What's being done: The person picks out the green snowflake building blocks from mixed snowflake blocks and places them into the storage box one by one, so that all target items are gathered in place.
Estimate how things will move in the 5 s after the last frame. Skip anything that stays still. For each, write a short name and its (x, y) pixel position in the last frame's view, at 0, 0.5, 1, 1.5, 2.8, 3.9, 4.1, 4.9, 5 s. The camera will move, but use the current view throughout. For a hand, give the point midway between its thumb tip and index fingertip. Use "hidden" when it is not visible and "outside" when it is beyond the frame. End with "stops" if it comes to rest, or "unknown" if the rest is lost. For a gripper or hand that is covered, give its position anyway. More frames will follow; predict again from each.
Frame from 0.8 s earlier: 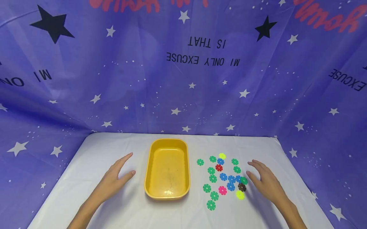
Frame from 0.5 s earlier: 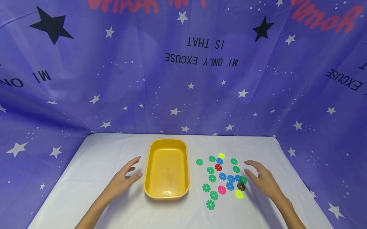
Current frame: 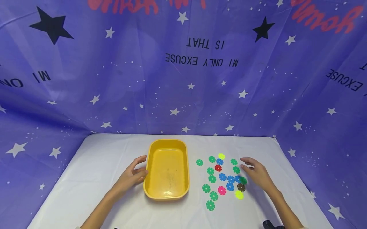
green snowflake block: (234, 162) (234, 162) (234, 162) (234, 162) (229, 160) (172, 166) (165, 168) (156, 183) (155, 184)
right hand: (241, 163) (239, 161) (237, 160) (235, 161) (229, 159) (172, 165) (166, 167) (156, 182) (156, 183)

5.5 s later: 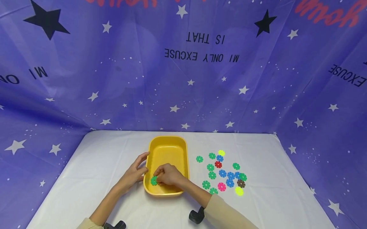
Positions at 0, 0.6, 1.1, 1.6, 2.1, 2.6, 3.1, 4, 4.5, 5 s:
green snowflake block: (206, 184) (206, 184) (206, 184) (206, 184) (206, 184) (206, 184) (206, 184) (206, 184) (194, 172) (174, 166)
right hand: (154, 181) (154, 181) (154, 182) (156, 179) (181, 173) (205, 182) (205, 185) (205, 184) (194, 171) (174, 165)

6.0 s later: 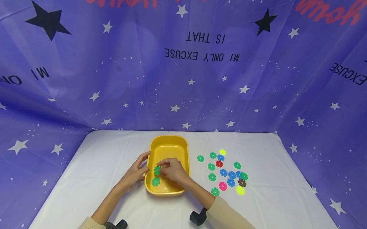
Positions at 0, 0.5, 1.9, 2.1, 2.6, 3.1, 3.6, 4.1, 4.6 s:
right hand: (157, 170) (156, 171) (157, 171) (158, 168) (187, 169) (210, 188) (211, 197) (210, 201) (210, 203)

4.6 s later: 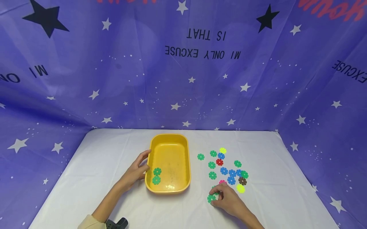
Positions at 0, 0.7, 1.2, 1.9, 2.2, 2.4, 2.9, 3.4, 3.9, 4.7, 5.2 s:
green snowflake block: (211, 198) (211, 199) (208, 192) (181, 160) (169, 159) (164, 159) (158, 162) stops
right hand: (210, 201) (210, 203) (207, 191) (181, 159) (168, 158) (164, 158) (157, 161) (157, 161) (158, 162) (167, 158) (202, 166)

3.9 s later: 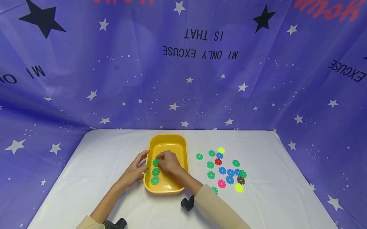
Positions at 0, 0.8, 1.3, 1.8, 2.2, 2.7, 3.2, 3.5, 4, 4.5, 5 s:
green snowflake block: (214, 190) (214, 190) (214, 190) (214, 190) (214, 190) (213, 190) (211, 189) (205, 179) (188, 157) (172, 150) (163, 149)
right hand: (156, 162) (166, 159) (200, 166) (213, 188) (213, 192) (213, 193) (210, 189) (205, 177) (188, 156) (171, 148) (162, 147)

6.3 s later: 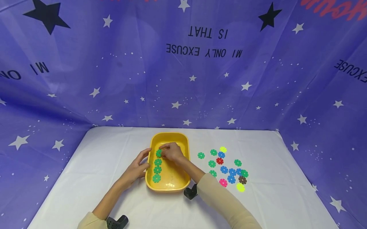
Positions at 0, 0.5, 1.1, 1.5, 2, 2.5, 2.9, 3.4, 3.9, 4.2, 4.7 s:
right hand: (159, 152) (159, 153) (159, 153) (159, 154) (161, 149) (193, 156) (214, 172) (213, 176) (212, 177) (213, 177) (212, 171)

